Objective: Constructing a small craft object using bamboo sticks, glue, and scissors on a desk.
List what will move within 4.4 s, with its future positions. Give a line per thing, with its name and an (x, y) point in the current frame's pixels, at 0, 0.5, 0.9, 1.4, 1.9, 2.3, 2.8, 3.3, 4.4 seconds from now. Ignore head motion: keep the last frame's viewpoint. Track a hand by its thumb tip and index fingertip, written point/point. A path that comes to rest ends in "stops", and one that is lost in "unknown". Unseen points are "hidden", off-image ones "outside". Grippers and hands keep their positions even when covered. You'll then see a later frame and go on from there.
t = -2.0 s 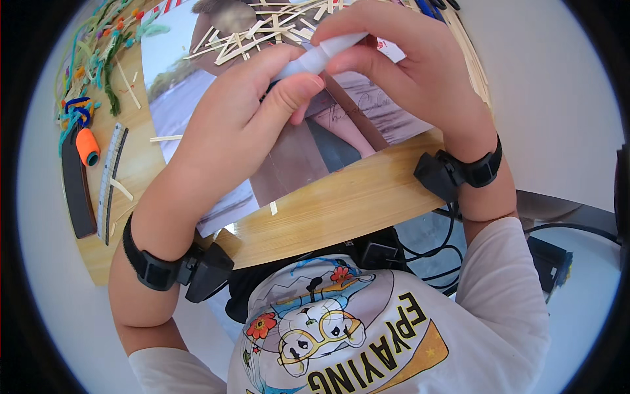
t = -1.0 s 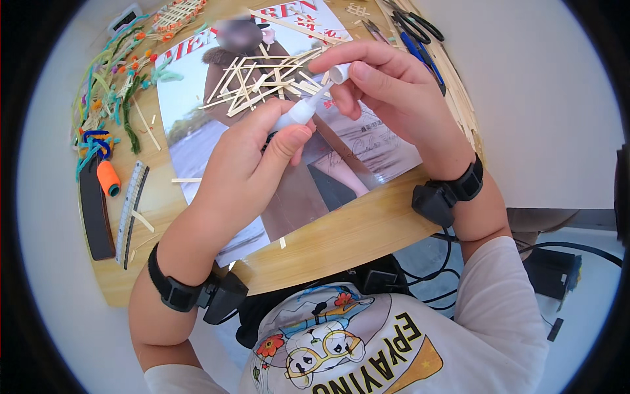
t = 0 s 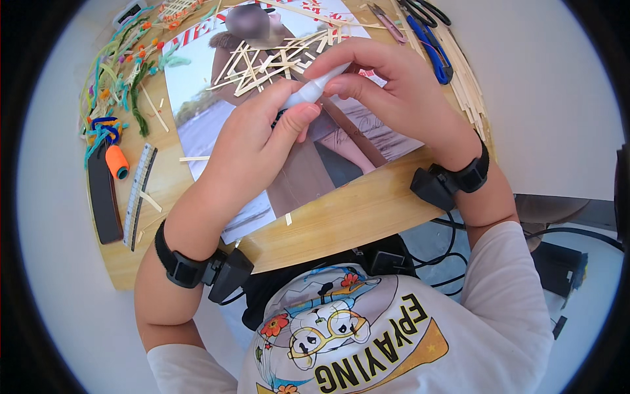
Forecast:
small white glue bottle: (299, 97) (304, 106) (301, 106) (303, 106) (306, 112) (305, 115) (314, 111) (308, 104) (301, 101)
white conical glue cap: (332, 74) (332, 91) (334, 80) (331, 87) (337, 91) (333, 94) (335, 100) (343, 86) (332, 84)
left hand: (320, 108)/(309, 111) (322, 115)/(315, 112) (318, 112)/(314, 112) (319, 113)/(315, 115) (324, 122)/(314, 116) (322, 116)/(316, 123) (323, 123)/(315, 114) (323, 116)/(315, 108) (316, 113)/(307, 98)
right hand: (331, 84)/(320, 74) (336, 98)/(332, 82) (335, 102)/(311, 67) (338, 96)/(331, 79) (336, 108)/(327, 83) (350, 97)/(337, 79) (342, 106)/(346, 94) (336, 101)/(322, 69) (336, 86)/(333, 76)

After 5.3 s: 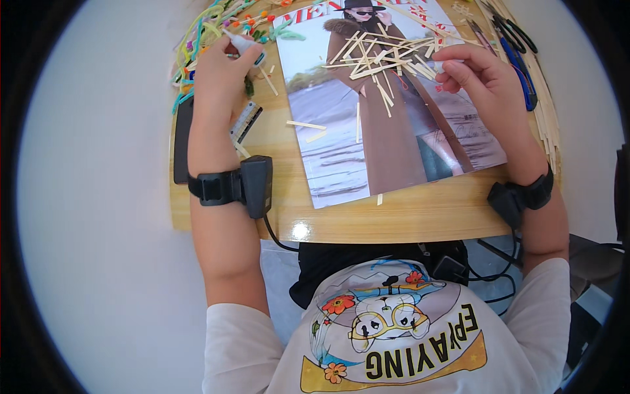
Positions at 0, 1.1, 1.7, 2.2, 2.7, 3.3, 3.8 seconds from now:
small white glue bottle: (246, 48) (267, 48) stops
white conical glue cap: (439, 67) (427, 88) (425, 94) (415, 101) (415, 94) (405, 109) (406, 106)
left hand: (262, 49)/(246, 52) (369, 62)/(365, 42) (393, 105)/(413, 93) (397, 99)/(397, 93) (390, 95)/(389, 76) (388, 110)/(392, 97) (387, 103)/(395, 93)
right hand: (448, 65)/(436, 57) (446, 75)/(418, 83) (444, 80)/(424, 97) (429, 89)/(409, 115) (434, 78)/(400, 90) (415, 98)/(401, 109) (414, 91)/(398, 102)

